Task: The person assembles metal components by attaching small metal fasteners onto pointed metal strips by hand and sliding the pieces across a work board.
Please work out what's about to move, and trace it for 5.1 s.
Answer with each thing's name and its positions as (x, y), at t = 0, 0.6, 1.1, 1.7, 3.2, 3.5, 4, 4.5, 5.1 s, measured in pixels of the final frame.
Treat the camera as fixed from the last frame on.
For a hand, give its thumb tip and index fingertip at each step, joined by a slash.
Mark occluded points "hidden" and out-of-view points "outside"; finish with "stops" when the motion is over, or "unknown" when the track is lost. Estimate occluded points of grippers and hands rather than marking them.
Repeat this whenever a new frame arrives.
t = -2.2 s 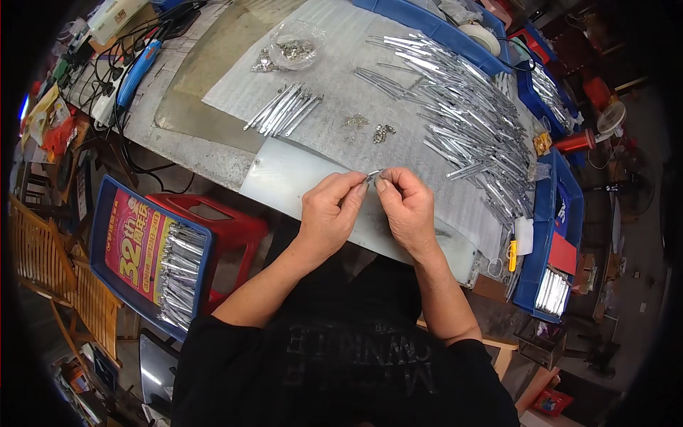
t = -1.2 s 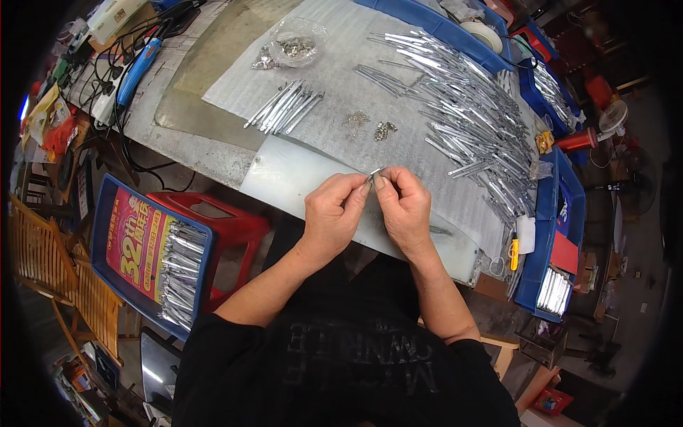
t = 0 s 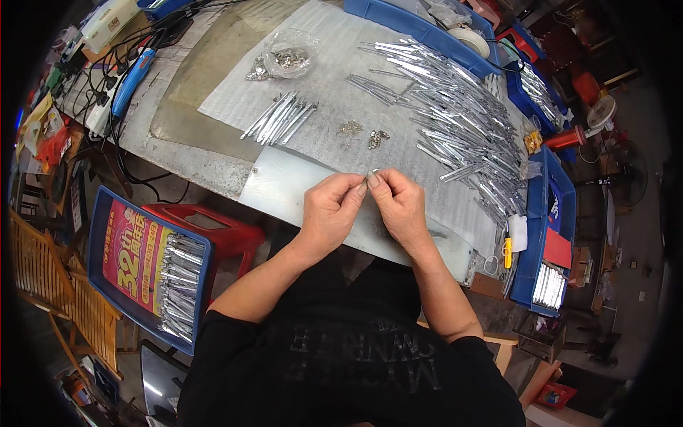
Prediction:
pointed silver metal strip: (368, 177) (365, 175) (364, 175) (364, 173) (361, 173) (365, 173) (383, 183) (386, 182) (391, 186)
small metal fastener: hidden hidden hidden hidden (382, 140) (385, 169) (388, 180) (391, 178) (395, 182)
left hand: (363, 186)/(364, 179) (361, 186)/(360, 179) (359, 186)/(359, 179) (358, 186)/(358, 180) (357, 186)/(358, 177) (358, 185)/(362, 170) (375, 193)/(382, 179) (377, 192)/(384, 176) (383, 201)/(391, 184)
right hand: (374, 175)/(375, 181) (391, 170)/(391, 174) (386, 146)/(388, 143) (383, 145)/(387, 145) (388, 145)/(389, 146) (387, 170)/(384, 171) (392, 182)/(387, 181) (397, 179)/(382, 182) (408, 170)/(399, 173)

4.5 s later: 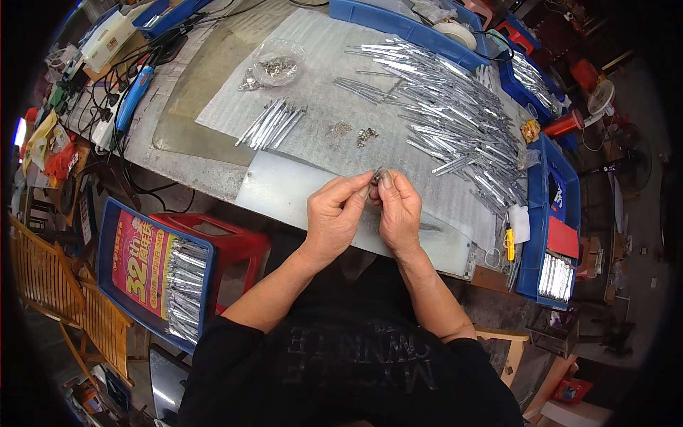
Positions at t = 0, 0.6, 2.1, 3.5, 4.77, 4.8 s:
pointed silver metal strip: (375, 178) (380, 182) (393, 197) (429, 227) (275, 114) (274, 115)
left hand: (367, 188)/(372, 173) (372, 196)/(379, 180) (385, 206)/(391, 189) (407, 237)/(425, 227) (277, 125)/(280, 116) (271, 121)/(274, 112)
right hand: (384, 175)/(371, 178) (396, 165)/(388, 169) (398, 193)/(399, 196) (451, 226)/(445, 228) (455, 231)/(449, 232) (455, 231)/(449, 231)

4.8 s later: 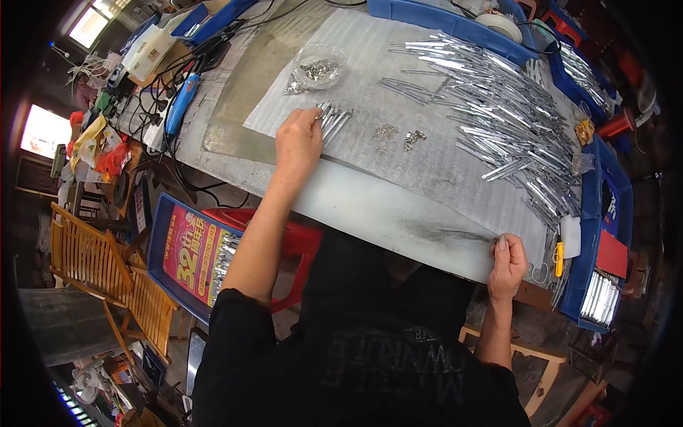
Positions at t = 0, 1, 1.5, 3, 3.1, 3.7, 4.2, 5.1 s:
pointed silver metal strip: hidden hidden (412, 90) (374, 147) (375, 148) (373, 144) (373, 143) (399, 162)
left hand: (318, 120)/(320, 112) (397, 93)/(399, 86) (393, 94)/(396, 88) (365, 157)/(365, 156) (365, 157)/(365, 156) (364, 154)/(364, 153) (365, 154)/(365, 153) (392, 171)/(391, 170)
right hand: (502, 238)/(496, 238) (495, 235)/(492, 236) (494, 234)/(491, 236) (414, 162)/(408, 151) (413, 160)/(408, 150) (410, 144)/(413, 141) (411, 143)/(412, 142) (409, 170)/(409, 168)

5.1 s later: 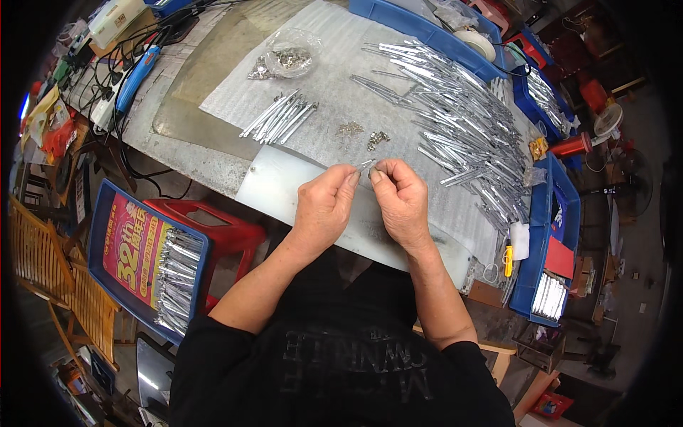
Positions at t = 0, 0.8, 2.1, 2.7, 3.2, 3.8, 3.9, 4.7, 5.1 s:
pointed silver metal strip: (364, 165) (370, 174) (373, 174) (373, 178) (369, 171) (357, 164) stops
left hand: (356, 174)/(355, 172) (363, 182)/(362, 176) (366, 187)/(364, 183) (368, 186)/(368, 185) (362, 182)/(362, 180) (350, 177)/(352, 174) stops
right hand: (374, 174)/(373, 172) (378, 177)/(373, 178) (377, 175)/(376, 176) (383, 172)/(375, 179) (396, 162)/(392, 166) (384, 149)/(384, 145) (380, 148)/(382, 145) (399, 149)/(398, 145) (394, 150)/(395, 147)

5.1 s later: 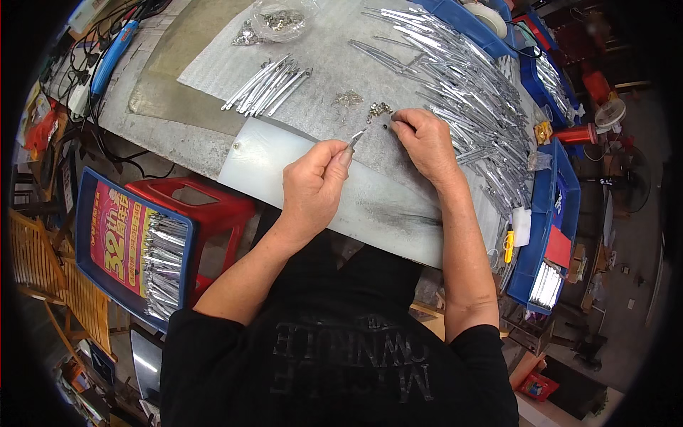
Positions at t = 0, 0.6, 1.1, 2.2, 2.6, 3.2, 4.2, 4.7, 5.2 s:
pointed silver metal strip: (356, 138) (355, 138) (359, 144) (387, 157) (388, 155) (396, 151) (398, 152) (396, 158) (395, 159)
small metal fastener: (385, 126) (384, 119) (390, 139) (392, 155) (391, 152) (399, 148) (402, 148) (401, 155) (400, 154)
left hand: (348, 153)/(349, 150) (346, 152)/(347, 147) (352, 159)/(355, 140) (370, 171)/(379, 153) (373, 170)/(383, 152) (380, 167)/(387, 150) (384, 168)/(391, 150) (384, 174)/(391, 155) (382, 174)/(389, 155)
right hand: (397, 123)/(397, 120) (391, 124)/(392, 125) (394, 145)/(392, 143) (397, 159)/(381, 158) (389, 160)/(386, 153) (399, 154)/(386, 154) (404, 151)/(390, 160) (410, 149)/(404, 150) (405, 150)/(402, 148)

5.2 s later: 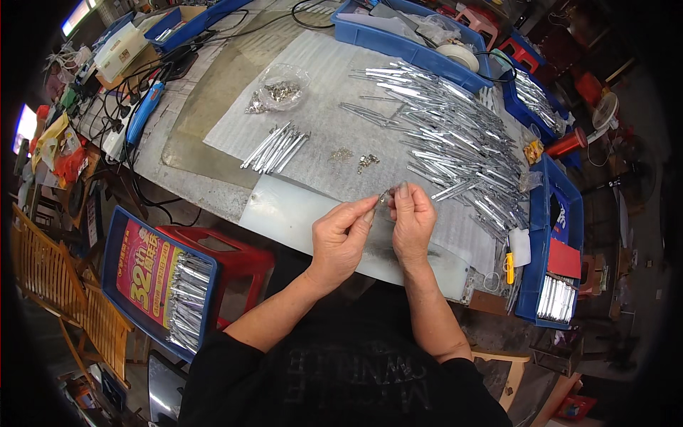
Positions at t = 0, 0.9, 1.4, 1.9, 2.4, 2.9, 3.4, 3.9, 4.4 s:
pointed silver metal strip: (380, 200) (385, 207) (397, 217) (387, 223) (372, 245) (411, 249) (349, 196) (283, 141) (283, 130)
left hand: (370, 214)/(375, 197) (375, 222)/(381, 207) (384, 229)/(391, 214) (375, 232)/(385, 221) (346, 256)/(372, 244) (383, 260)/(409, 249) (400, 264)/(416, 251) (277, 154)/(285, 142) (279, 139)/(281, 130)
right hand: (390, 192)/(388, 191) (387, 207)/(390, 209) (400, 216)/(402, 218) (425, 233)/(425, 234) (445, 258)/(445, 260) stops

